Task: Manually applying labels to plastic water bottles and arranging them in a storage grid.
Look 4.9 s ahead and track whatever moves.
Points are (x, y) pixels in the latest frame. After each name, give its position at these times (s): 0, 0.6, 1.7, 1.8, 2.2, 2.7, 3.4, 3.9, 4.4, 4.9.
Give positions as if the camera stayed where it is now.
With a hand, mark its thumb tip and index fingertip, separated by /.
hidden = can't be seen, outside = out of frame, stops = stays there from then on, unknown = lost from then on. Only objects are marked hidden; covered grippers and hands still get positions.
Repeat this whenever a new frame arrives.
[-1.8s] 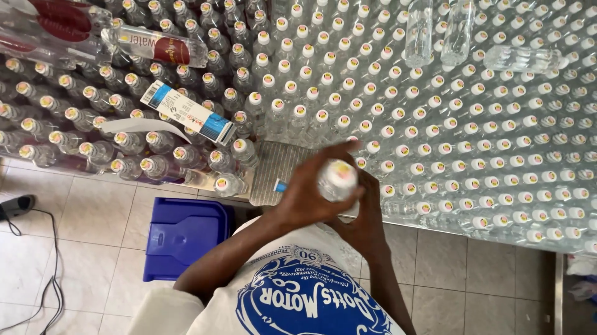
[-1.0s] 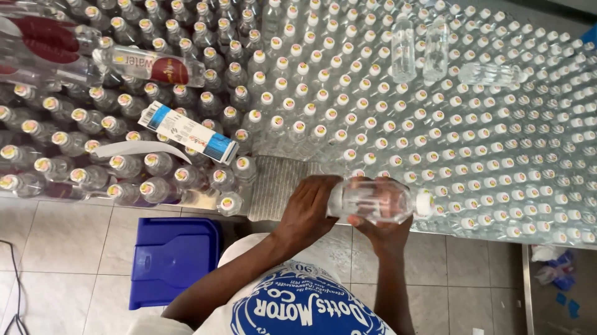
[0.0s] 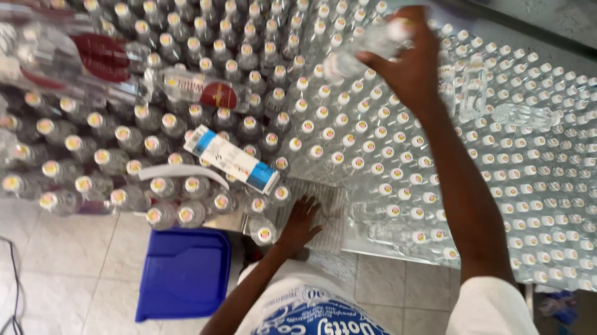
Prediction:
clear water bottle with white cap: (366, 48) (322, 36) hidden hidden hidden hidden hidden hidden hidden hidden
clear water bottle with white cap: hidden hidden hidden (387, 23) (363, 200) (332, 221) (365, 218) stops
blue and white bottle label: hidden hidden hidden hidden hidden (237, 161) (262, 185) (311, 231) (351, 231) (379, 239)
left hand: (322, 226)/(320, 204) (318, 215)/(314, 202) (315, 209)/(313, 199) (313, 211)/(311, 200) (313, 266)/(322, 260) (256, 190)/(264, 182) (261, 199)/(264, 199) (307, 246)/(306, 251) (334, 214)/(328, 203) (370, 228)/(365, 218)
right hand: (355, 54)/(387, 26) (311, 34)/(331, 17) unknown

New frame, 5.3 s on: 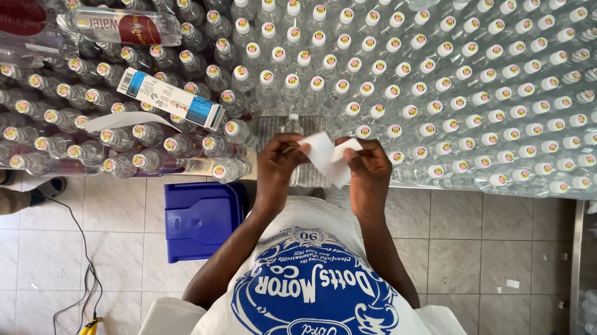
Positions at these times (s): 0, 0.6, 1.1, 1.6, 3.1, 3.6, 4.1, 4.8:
blue and white bottle label: (330, 158) (327, 167) (321, 148) (299, 135) (297, 154) (291, 170) stops
white label backing strip: hidden hidden hidden (183, 137) (108, 149) stops
left hand: (303, 146)/(301, 137) (324, 149)/(312, 124) (308, 162)/(311, 139) (121, 141)/(139, 151) (278, 161)/(275, 159) (277, 166)/(274, 170) stops
right hand: (346, 151)/(351, 148) (349, 152)/(360, 139) (309, 159)/(321, 148) (347, 143)/(360, 130) (314, 172)/(307, 169) (303, 174)/(304, 176) stops

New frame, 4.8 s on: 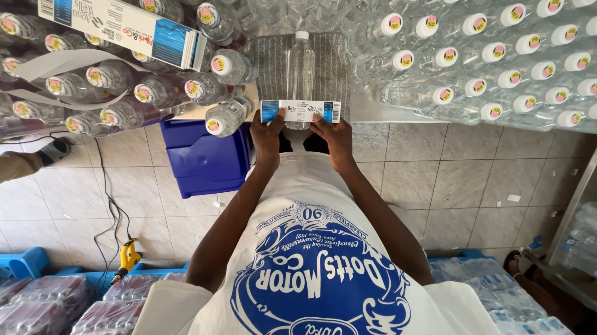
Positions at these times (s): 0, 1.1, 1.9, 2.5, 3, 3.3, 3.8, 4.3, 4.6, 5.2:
clear water bottle with white cap: (299, 79) (302, 104) (308, 115) (461, 116) (407, 128) (388, 133) outside outside outside hidden
blue and white bottle label: (299, 111) (344, 138) (334, 152) (391, 95) (345, 130) (318, 142) (239, 32) outside hidden hidden
left hand: (284, 111)/(278, 111) (298, 129)/(280, 65) (323, 101)/(293, 68) (391, 157)/(395, 135) (361, 137)/(353, 105) (344, 164)/(330, 107) (283, 112)/(240, 47) (232, 109)/(223, 88) (221, 105)/(220, 91) (228, 113)/(230, 96)
right hand: (315, 116)/(316, 115) (334, 167)/(356, 125) (324, 160)/(347, 96) (412, 107)/(461, 80) (348, 148)/(400, 95) (351, 171)/(375, 104) outside unknown

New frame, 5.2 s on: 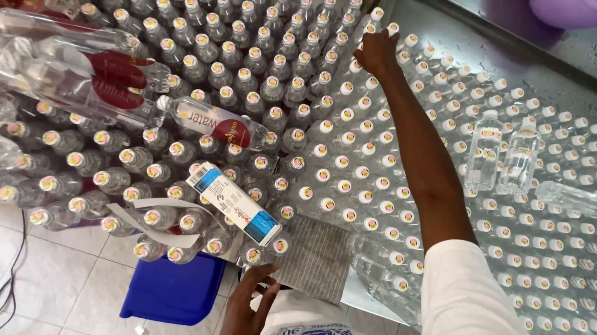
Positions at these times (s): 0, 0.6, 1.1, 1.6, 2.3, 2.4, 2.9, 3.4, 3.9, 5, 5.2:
clear water bottle with white cap: hidden (460, 53) (345, 286) (320, 261) stops
blue and white bottle label: hidden hidden hidden hidden (238, 205) (240, 211) (256, 251) outside (374, 320) outside (357, 331)
left hand: (275, 284)/(278, 267) (254, 299)/(260, 279) (237, 297)/(244, 279) (256, 300)/(259, 287) (259, 243)/(265, 235) (256, 244)/(263, 236) (263, 272)/(266, 273) (361, 332)/(357, 316) (350, 310)/(348, 294) outside/(373, 323) (331, 313)/(342, 307)
right hand: (352, 50)/(367, 51) (516, 25)/(545, 26) (359, 255)/(359, 250) (330, 225)/(332, 224) (325, 267)/(328, 259) (325, 264)/(328, 259) (344, 291)/(345, 284) outside/(384, 332) outside outside outside/(380, 330)

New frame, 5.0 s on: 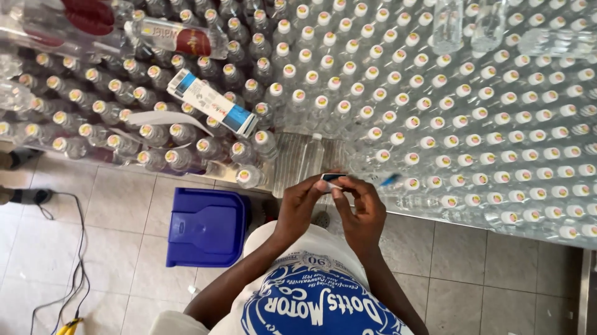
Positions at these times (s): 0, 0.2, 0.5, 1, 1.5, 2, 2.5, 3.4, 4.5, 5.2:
blue and white bottle label: (350, 180) (325, 181) (361, 168) (306, 179) (315, 185) (329, 186) (314, 187) (309, 187) (309, 189) (344, 197)
white label backing strip: hidden hidden (204, 132) (172, 118) stops
left hand: (325, 181)/(336, 170) (298, 169)/(310, 166) (153, 124)/(167, 136) (273, 172)/(295, 160) (315, 185)/(309, 168) (318, 201)/(319, 186) (303, 183)/(298, 190) (302, 181)/(297, 185) (303, 181)/(298, 185) (304, 165)/(295, 129)
right hand: (335, 189)/(344, 178) (336, 188)/(346, 178) (398, 181)/(413, 161) (320, 209)/(310, 209) (363, 200)/(357, 192) (333, 195)/(335, 199) (324, 193)/(327, 204) (317, 191)/(319, 193) (316, 195)/(318, 196) (333, 214)/(366, 173)

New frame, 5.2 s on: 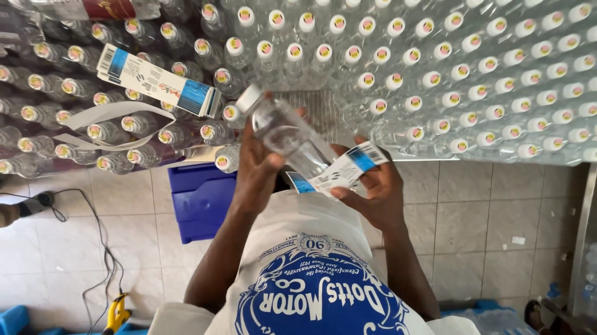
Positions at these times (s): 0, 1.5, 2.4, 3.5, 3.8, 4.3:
clear water bottle with white cap: (291, 138) (348, 148) (335, 134) outside hidden hidden
blue and white bottle label: (338, 171) (293, 118) (276, 143) hidden hidden hidden
left hand: (280, 154)/(264, 101) (309, 187)/(293, 154) (303, 153)/(278, 116) (227, 138)/(226, 126) (224, 135)/(223, 122) (210, 139)/(214, 133)
right hand: (328, 194)/(360, 138) (340, 144)/(375, 124) (318, 150)/(334, 78) outside outside outside

